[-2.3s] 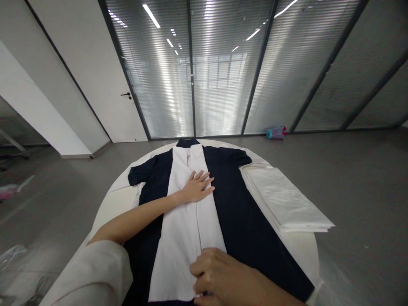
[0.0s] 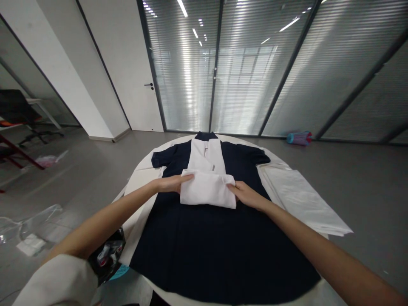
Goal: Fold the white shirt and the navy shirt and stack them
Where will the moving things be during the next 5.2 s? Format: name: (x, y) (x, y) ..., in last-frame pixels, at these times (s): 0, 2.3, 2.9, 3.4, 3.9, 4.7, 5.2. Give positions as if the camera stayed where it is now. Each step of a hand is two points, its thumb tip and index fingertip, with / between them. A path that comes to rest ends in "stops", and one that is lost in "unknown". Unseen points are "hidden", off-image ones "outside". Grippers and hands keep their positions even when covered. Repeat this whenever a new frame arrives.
white shirt: (208, 178) (207, 175) (207, 176) (206, 176) (205, 170) (209, 173) (206, 170)
left hand: (194, 177)/(199, 182) (202, 171)/(206, 170) (193, 182)/(186, 172) (193, 187)/(192, 177) (207, 183)/(208, 173) (202, 188)/(204, 176) (193, 191)/(199, 188)
right hand: (224, 186)/(223, 194) (209, 164)/(207, 169) (219, 163)/(222, 161) (227, 193)/(227, 183) (206, 183)/(207, 173) (224, 182)/(224, 177) (224, 193)/(218, 191)

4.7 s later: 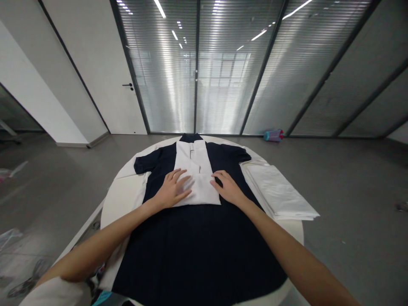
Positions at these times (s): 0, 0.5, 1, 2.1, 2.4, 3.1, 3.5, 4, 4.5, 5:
white shirt: (195, 175) (192, 172) (197, 212) (198, 207) (198, 214) stops
left hand: (189, 191)/(191, 178) (180, 195)/(186, 191) (184, 255)/(192, 242) (189, 163)/(191, 162) (186, 197)/(188, 194) (173, 233)/(174, 211) (172, 237)/(175, 216) (175, 229)/(178, 222) (188, 213)/(195, 204) (188, 203)/(190, 201)
right hand: (211, 182)/(210, 177) (211, 194)/(205, 192) (224, 257)/(214, 246) (209, 159)/(206, 159) (209, 194)/(205, 194) (225, 228)/(222, 213) (222, 224)/(221, 211) (220, 228)/(217, 221) (209, 210)/(204, 201) (208, 203)/(204, 201)

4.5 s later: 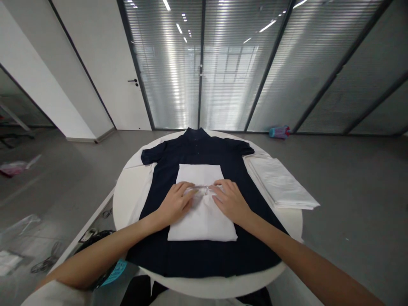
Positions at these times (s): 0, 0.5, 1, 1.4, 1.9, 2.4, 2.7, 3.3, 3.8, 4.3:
white shirt: (201, 202) (201, 203) (202, 205) (201, 203) (202, 201) (202, 199) (202, 200) (205, 218) (201, 221) (208, 221)
left hand: (192, 199)/(199, 191) (192, 191)/(194, 189) (200, 187)/(201, 173) (185, 171)/(178, 166) (183, 183)/(179, 161) (184, 179)/(181, 172) (182, 174)/(180, 165) (179, 205)/(183, 206) (190, 219)/(199, 200) (195, 247)/(206, 220)
right hand: (212, 197)/(208, 189) (211, 192)/(208, 190) (198, 186)/(200, 171) (213, 171)/(219, 167) (219, 188)/(221, 160) (220, 185)/(215, 161) (219, 186)/(214, 166) (227, 204)/(226, 210) (209, 219)/(203, 199) (216, 208)/(211, 195)

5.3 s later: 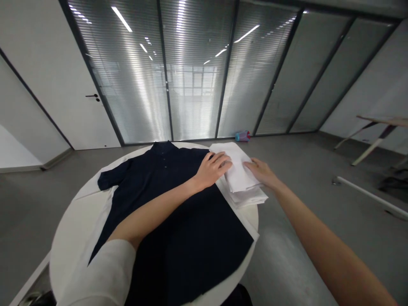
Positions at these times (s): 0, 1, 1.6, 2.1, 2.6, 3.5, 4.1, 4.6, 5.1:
white shirt: (237, 168) (238, 179) (234, 180) (238, 178) stops
navy shirt: (169, 191) (169, 191) (169, 191) (169, 191) (168, 199) (167, 212) (169, 212) (173, 208) (175, 206)
left hand: (222, 169)/(230, 169) (226, 174)/(216, 167) (220, 178)/(214, 169) (141, 184)/(137, 176) unknown

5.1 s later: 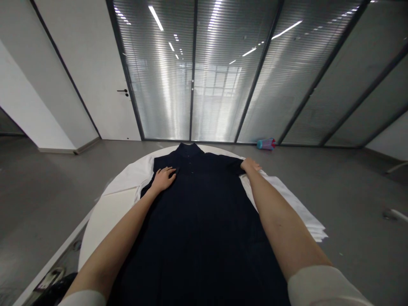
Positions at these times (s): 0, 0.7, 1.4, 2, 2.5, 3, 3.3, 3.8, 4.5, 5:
navy shirt: (198, 217) (196, 218) (194, 214) (196, 215) (198, 214) (201, 214) (202, 215) (201, 213) (194, 228) (194, 228)
left hand: (175, 174)/(177, 170) (176, 174)/(176, 170) (180, 149)/(181, 145) (182, 156)/(185, 154) (199, 162)/(195, 156) (201, 157)/(197, 150) (201, 156)/(192, 147) (197, 153)/(191, 147) (196, 175)/(200, 169) (161, 247)/(165, 221)
right hand: (239, 157)/(241, 158) (207, 164)/(210, 159) (207, 171)/(208, 167) (207, 171)/(208, 170) (207, 172)/(208, 171) (208, 172)/(208, 171) (207, 172)/(208, 170) (207, 172)/(207, 170) (207, 173)/(208, 171) (207, 177)/(208, 176)

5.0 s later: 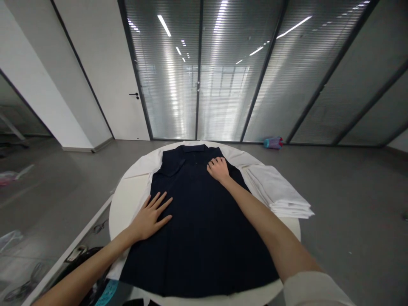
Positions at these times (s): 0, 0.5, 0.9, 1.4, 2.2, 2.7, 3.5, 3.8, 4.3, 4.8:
navy shirt: (194, 212) (194, 212) (194, 212) (196, 201) (193, 201) (192, 204) (187, 207) (189, 211) (188, 211) (185, 205)
left hand: (169, 217)/(173, 199) (168, 244)/(177, 221) (233, 236)/(243, 235) (283, 256)/(295, 256) (244, 236)/(244, 235) unknown
right hand: (208, 165)/(210, 166) (250, 227)/(244, 216) (249, 172)/(245, 168) (250, 160)/(248, 156) unknown

